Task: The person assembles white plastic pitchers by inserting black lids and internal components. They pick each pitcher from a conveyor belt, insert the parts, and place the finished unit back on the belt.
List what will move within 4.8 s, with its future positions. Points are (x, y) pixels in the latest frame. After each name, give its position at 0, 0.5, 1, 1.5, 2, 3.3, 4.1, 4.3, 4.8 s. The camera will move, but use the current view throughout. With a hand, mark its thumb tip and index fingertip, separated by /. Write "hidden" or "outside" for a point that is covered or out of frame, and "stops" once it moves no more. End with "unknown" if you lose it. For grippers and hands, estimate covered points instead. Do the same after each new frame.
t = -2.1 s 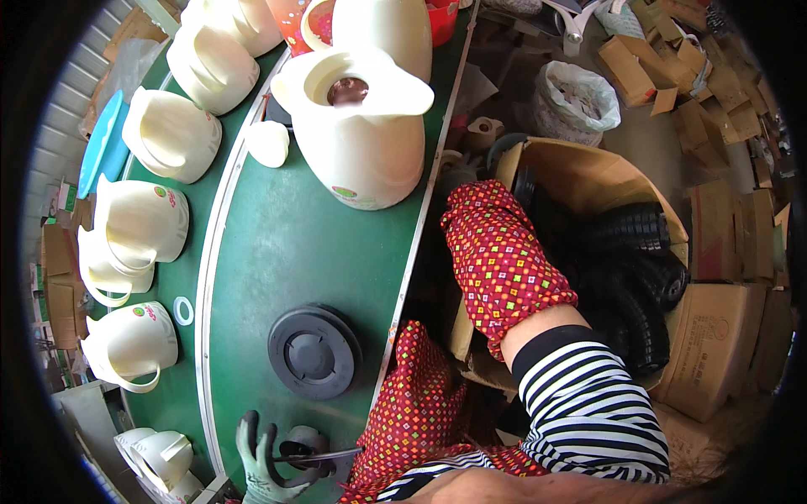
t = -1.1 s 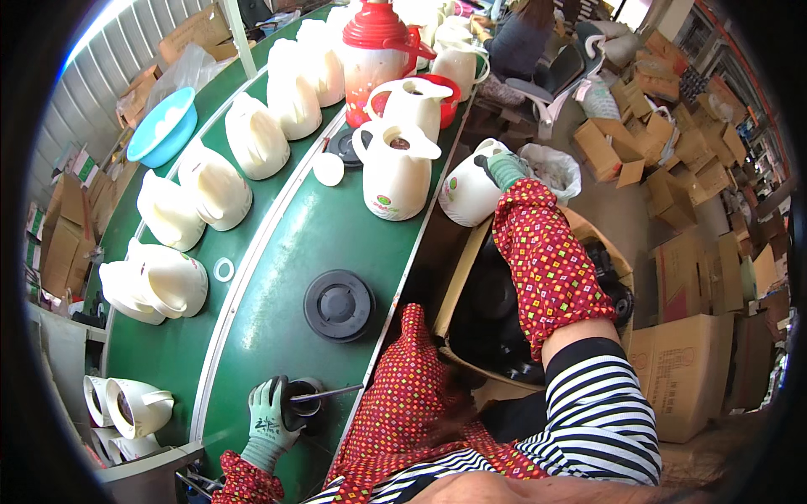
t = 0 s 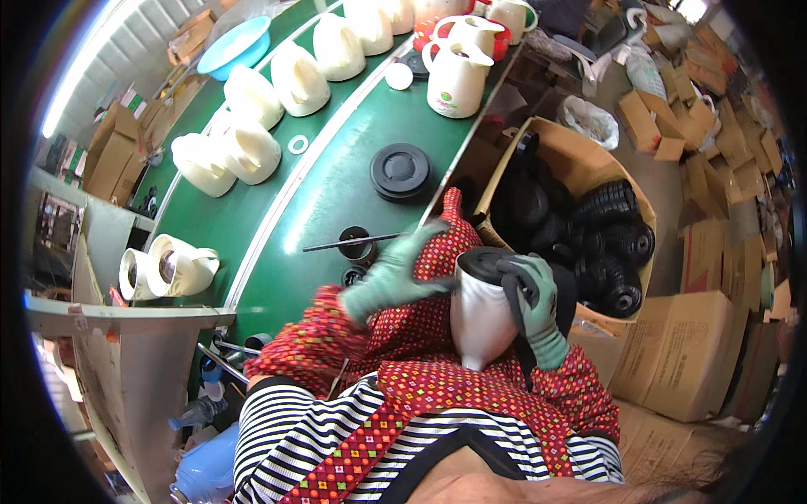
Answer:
white plastic pitcher with black base: (483, 309) (501, 287) (520, 247) (520, 247) (520, 247) (520, 247) (529, 268) (529, 278) (553, 289)
metal socket wrench with T-handle: (356, 243) (359, 233) (522, 225) (513, 230) (525, 247) (530, 232) (364, 181) (315, 235) (328, 241)
left hand: (450, 289)/(446, 228) (319, 249)/(327, 232) (475, 206)/(485, 192) (494, 205)/(499, 200) (496, 233)/(509, 218) (578, 319)/(587, 297) (427, 190)/(430, 180) (374, 247)/(375, 232) (448, 321)/(446, 236)
right hand: (505, 280)/(505, 263) (526, 273)/(521, 254) (513, 203)/(529, 218) (524, 241)/(530, 222) (536, 254)/(535, 240) (493, 223)/(478, 225) (510, 304)/(502, 232) (525, 314)/(527, 237) (586, 297)/(587, 268)

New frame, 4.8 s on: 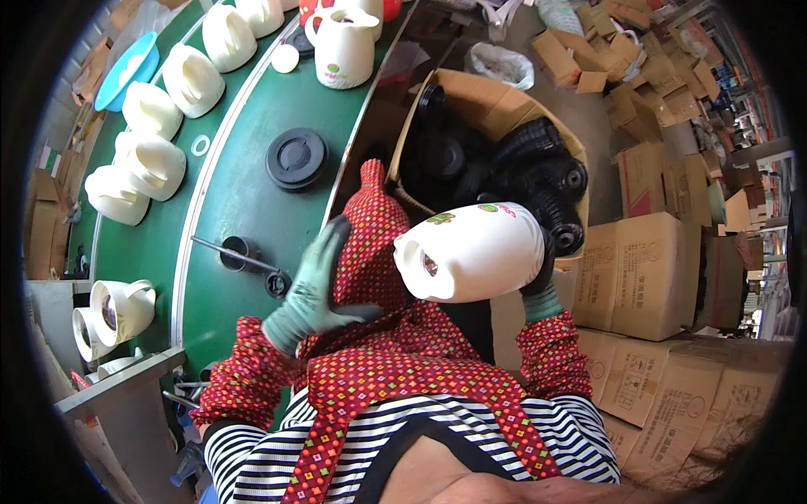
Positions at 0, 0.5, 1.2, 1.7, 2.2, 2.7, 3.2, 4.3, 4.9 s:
white plastic pitcher with black base: (472, 252) (493, 267) (503, 271) (506, 285) (485, 289) (462, 300) (453, 297) (443, 310) (389, 289)
left hand: (368, 309)/(341, 224) (462, 325)/(469, 235) (453, 344)/(437, 236) (451, 301)/(447, 230) (439, 286)/(432, 221) (429, 299)/(422, 245) (409, 304)/(405, 234) (397, 356)/(388, 249) (285, 249)/(326, 230)
right hand: (514, 250)/(509, 220) (498, 264)/(500, 239) (547, 261)/(551, 230) (548, 273)/(552, 239) (547, 279)/(550, 241) (510, 280)/(500, 247) (491, 277)/(477, 246) (450, 296)/(449, 253) (440, 368)/(410, 285)

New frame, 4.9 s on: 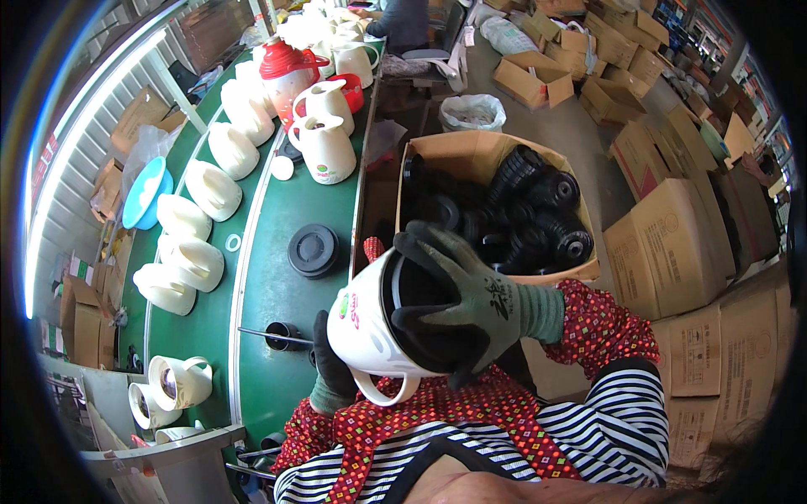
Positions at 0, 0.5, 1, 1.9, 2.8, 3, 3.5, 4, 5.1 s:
white plastic pitcher with black base: (388, 321) (402, 298) (383, 352) (392, 307) (418, 300) (412, 300) (363, 315) (365, 327) (424, 332)
left hand: (316, 318)/(347, 299) (356, 316)/(324, 264) (319, 332)/(354, 312) (321, 308)/(335, 286) (426, 378)/(355, 296) (425, 375)/(380, 312) (364, 364)/(364, 321) (383, 367)/(376, 324) (274, 368)/(267, 329)
right hand: (454, 383)/(397, 311) (443, 286)/(435, 253) (456, 412)/(385, 366) (463, 292)/(452, 254) (440, 296)/(436, 280) (460, 288)/(449, 270) (418, 354)/(392, 298) (400, 360)/(375, 337) (432, 302)/(436, 286)

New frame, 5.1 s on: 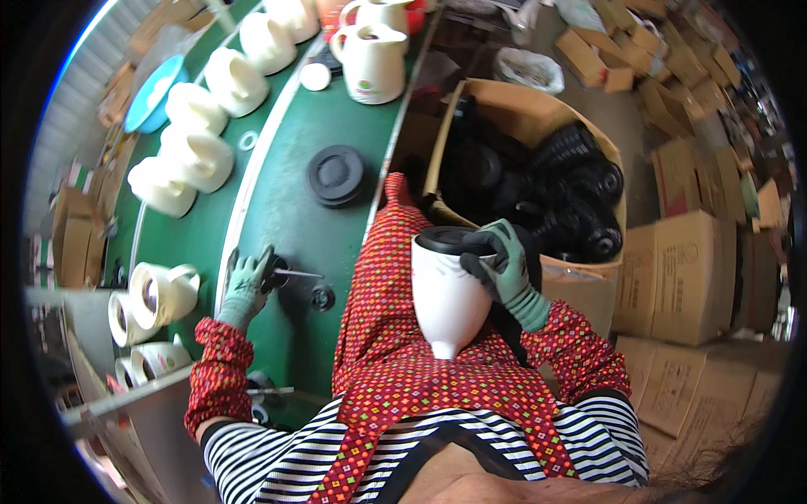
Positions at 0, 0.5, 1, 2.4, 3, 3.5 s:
white plastic pitcher with black base: (450, 287) (458, 278) (458, 278) (463, 271) (412, 207) (200, 210)
metal socket wrench with T-handle: (275, 271) (380, 195) (479, 197) (415, 184) (293, 253) (293, 253)
left hand: (268, 291)/(269, 247) (355, 254)/(354, 193) (439, 203)/(450, 169) (376, 208)/(369, 214) (339, 314)/(302, 250) (205, 218)/(213, 221)
right hand: (465, 257)/(472, 240) (447, 217)/(434, 171) (475, 202)/(468, 197) (492, 273)/(490, 206) (457, 137)/(420, 145) (323, 181)/(314, 187)

